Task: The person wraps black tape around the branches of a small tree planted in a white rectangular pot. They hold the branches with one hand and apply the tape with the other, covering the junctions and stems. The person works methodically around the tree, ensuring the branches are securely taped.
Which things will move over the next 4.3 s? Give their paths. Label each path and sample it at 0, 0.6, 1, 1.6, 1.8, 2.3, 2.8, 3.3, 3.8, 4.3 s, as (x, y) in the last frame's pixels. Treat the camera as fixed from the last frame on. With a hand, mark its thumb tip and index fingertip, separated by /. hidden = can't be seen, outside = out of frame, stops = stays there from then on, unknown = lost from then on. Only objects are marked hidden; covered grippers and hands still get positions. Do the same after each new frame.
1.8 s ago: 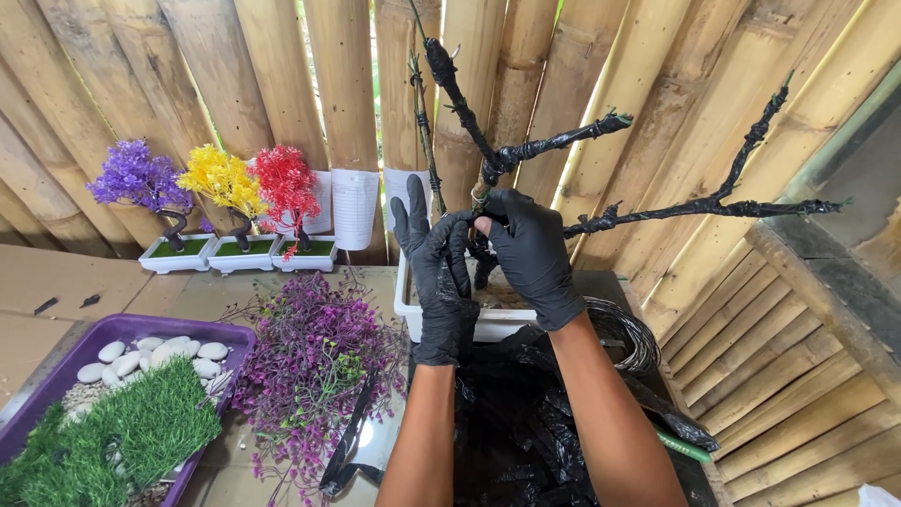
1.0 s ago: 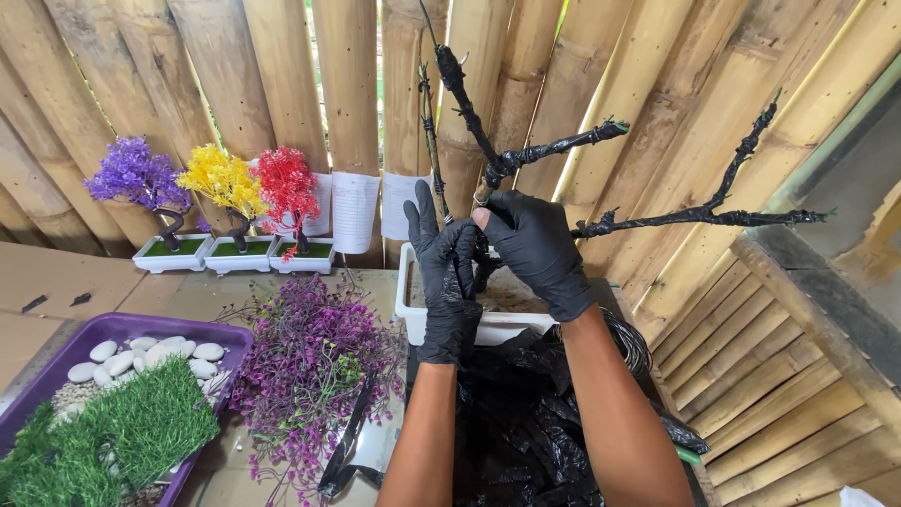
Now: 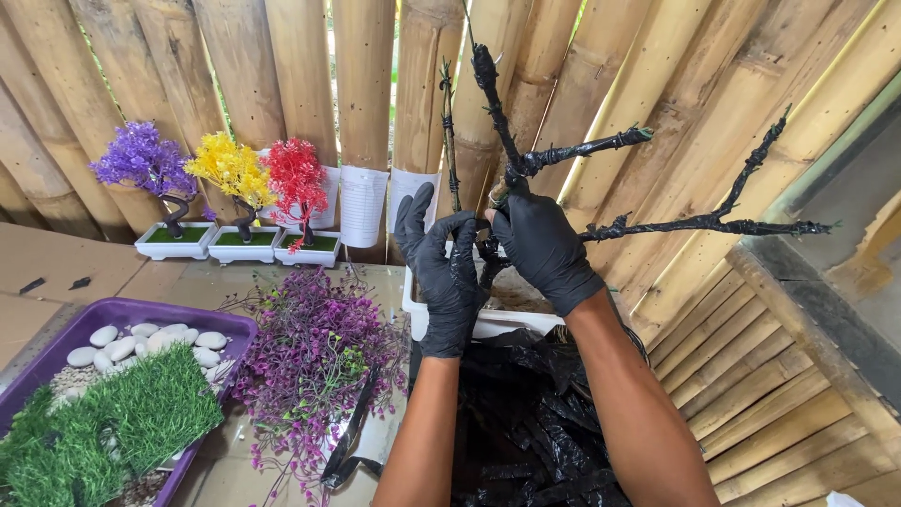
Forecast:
long black plastic tape strip: (481, 282) (458, 272) (358, 212) (283, 235) (379, 258) (309, 303) (321, 303) (329, 300) (334, 303) (339, 300)
left hand: (480, 219)/(473, 209) (445, 189)/(444, 195) (266, 173)/(261, 181) unknown
right hand: (488, 208)/(507, 212) (487, 209)/(504, 208) (484, 211)/(502, 209) (471, 212)/(496, 205) (473, 216)/(495, 198) (480, 214)/(497, 198) (476, 212)/(498, 203) (479, 206)/(502, 190) (501, 199)/(500, 186) (483, 199)/(490, 190)

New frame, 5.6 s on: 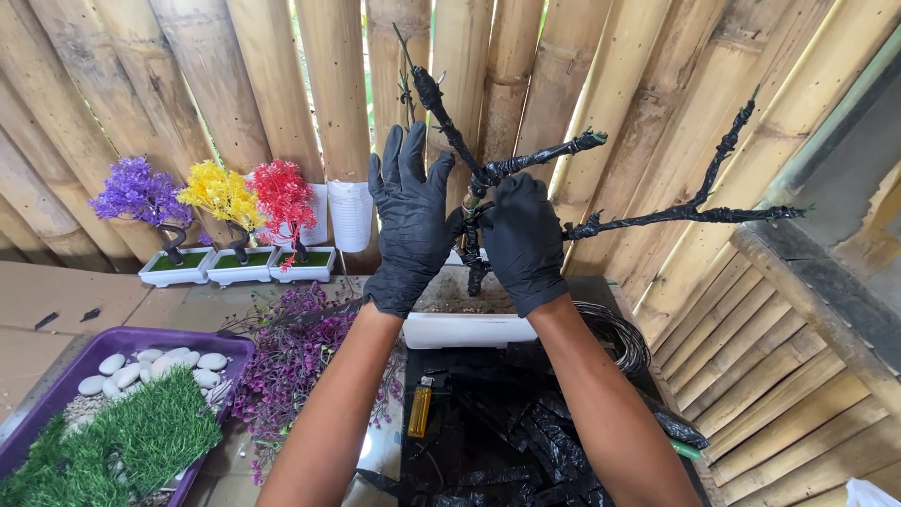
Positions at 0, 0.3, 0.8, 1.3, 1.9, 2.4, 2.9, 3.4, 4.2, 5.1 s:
long black plastic tape strip: (331, 311) (341, 303) (569, 316) (509, 366) (519, 378) (513, 384) (512, 388) (503, 393) (456, 268) (462, 355)
left hand: (470, 189)/(456, 149) (470, 207)/(456, 150) (462, 207)/(451, 154) (465, 210)/(453, 153) (463, 210)/(450, 154) (462, 210)/(448, 155) (458, 226)/(448, 201) (465, 223)/(459, 212) (463, 237)/(457, 227) (449, 229)/(445, 227)
right hand: (477, 198)/(508, 184) (514, 194)/(526, 167) (708, 436)/(696, 373) (516, 315)/(537, 276) (489, 233)/(504, 239) (477, 241)/(487, 250) (470, 244)/(477, 253) (460, 246)/(462, 252) (434, 274)/(448, 261) (462, 219)/(468, 212)

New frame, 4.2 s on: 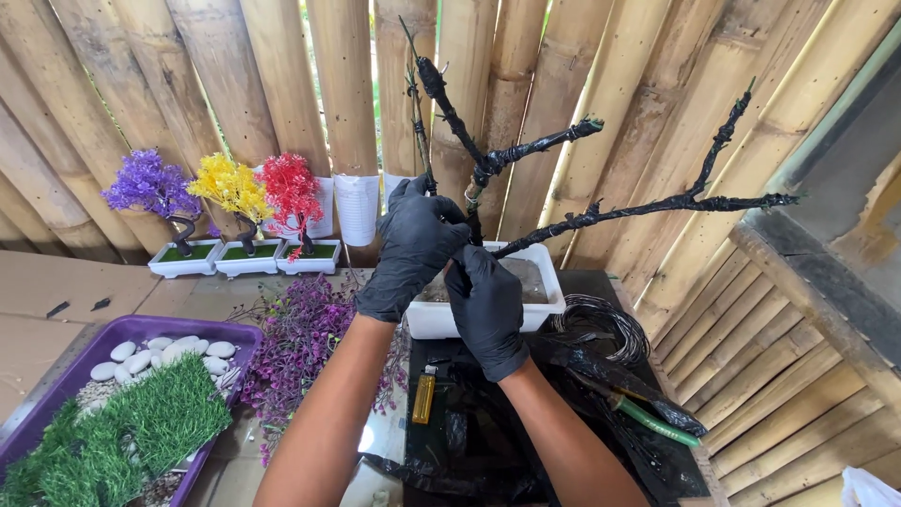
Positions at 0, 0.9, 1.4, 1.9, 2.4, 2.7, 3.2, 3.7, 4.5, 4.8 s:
long black plastic tape strip: (462, 256) (468, 340) (469, 344) (468, 343) (467, 337) (465, 334) (468, 341) stops
right hand: (441, 261)/(454, 249) (468, 207)/(474, 201) (466, 207)/(476, 203) (466, 203)/(473, 200) (470, 208)/(474, 202) (472, 211)/(477, 204) stops

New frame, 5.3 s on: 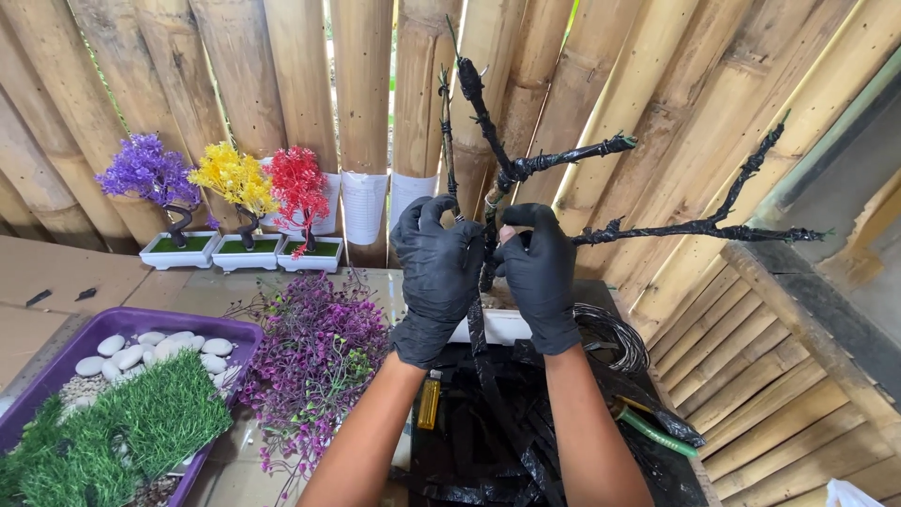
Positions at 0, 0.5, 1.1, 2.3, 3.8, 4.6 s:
long black plastic tape strip: (479, 349) (497, 344) (491, 334) (510, 356) (469, 344) (473, 336)
left hand: (479, 237)/(476, 234) (481, 223)/(481, 222) (474, 210)/(474, 211) (479, 208)/(478, 206) (471, 202)/(470, 197) (484, 188)/(475, 191)
right hand: (504, 218)/(508, 209) (500, 225)/(505, 207) (485, 235)/(490, 232) (500, 248)/(494, 232) (483, 234)/(498, 207) (487, 193)/(492, 168)

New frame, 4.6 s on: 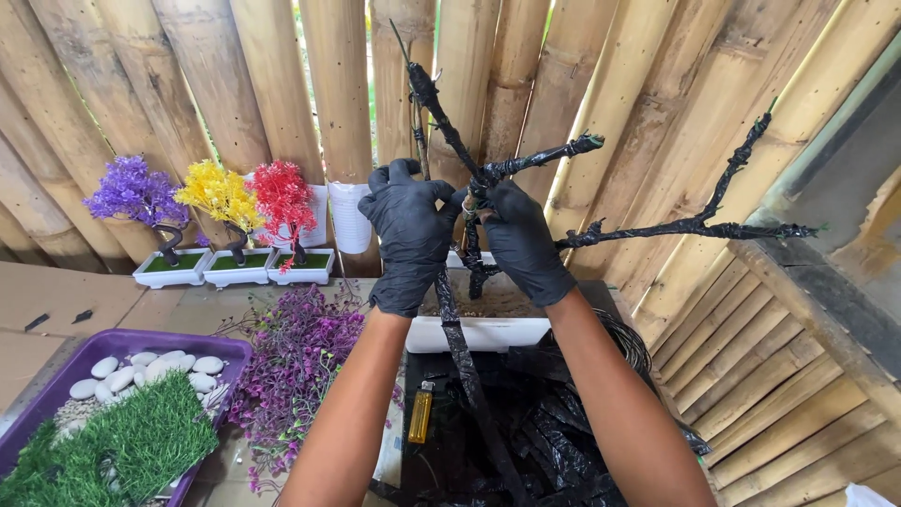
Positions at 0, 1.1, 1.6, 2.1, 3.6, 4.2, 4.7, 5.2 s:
long black plastic tape strip: (459, 349) (457, 322) (450, 324) (454, 328) (388, 309) (384, 307) (471, 244) (485, 257)
left hand: (464, 196)/(454, 200) (446, 188)/(443, 156) (434, 181)/(427, 163) (438, 165)/(439, 168) (480, 220)/(477, 210) (476, 219)/(472, 206) (460, 230)/(459, 227) (474, 237)/(463, 235)
right hand: (468, 201)/(472, 175) (481, 204)/(481, 181) (492, 198)/(490, 176) (509, 200)/(505, 180) (493, 213)/(511, 193) (478, 236)/(494, 244) (462, 256)/(473, 250) (453, 301)/(454, 287)

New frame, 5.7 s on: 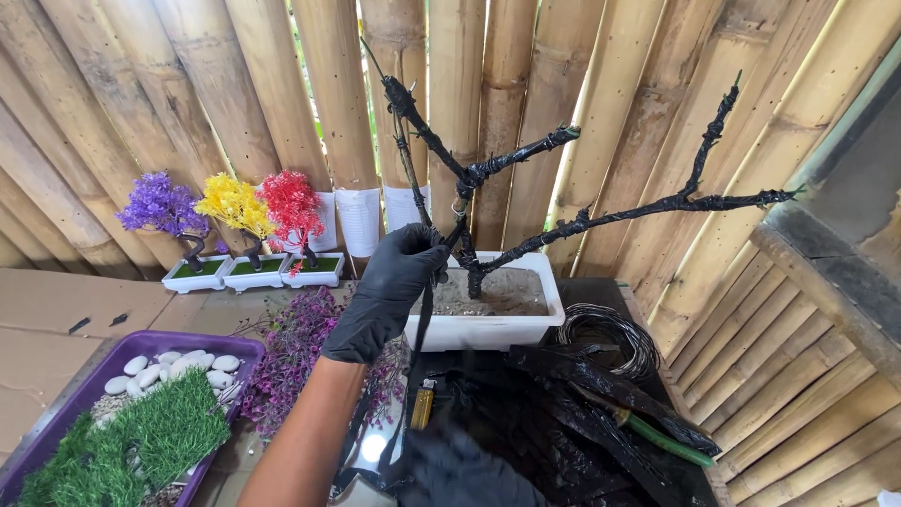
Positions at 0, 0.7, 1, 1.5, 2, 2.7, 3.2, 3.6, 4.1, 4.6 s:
long black plastic tape strip: (421, 331) (384, 354) (382, 352) (382, 328) (382, 318) (437, 196) (435, 195) (427, 204) (367, 366) (369, 367)
left hand: (447, 248)/(442, 255) (416, 233)/(411, 238) (411, 226)/(406, 231) (410, 203)/(404, 205) (403, 192)/(399, 190) (424, 224)/(425, 202) (427, 207)/(411, 171) (419, 217)/(406, 200) (377, 205)/(363, 189) (381, 204)/(366, 185)
right hand: (411, 463)/(407, 439) (448, 226)/(468, 203) (450, 222)/(464, 209) (442, 219)/(431, 206) (447, 208)/(432, 204) (457, 200)/(464, 194) (447, 198)/(453, 195) (440, 195)/(446, 195) (451, 215)/(451, 209) (447, 204)/(452, 193)

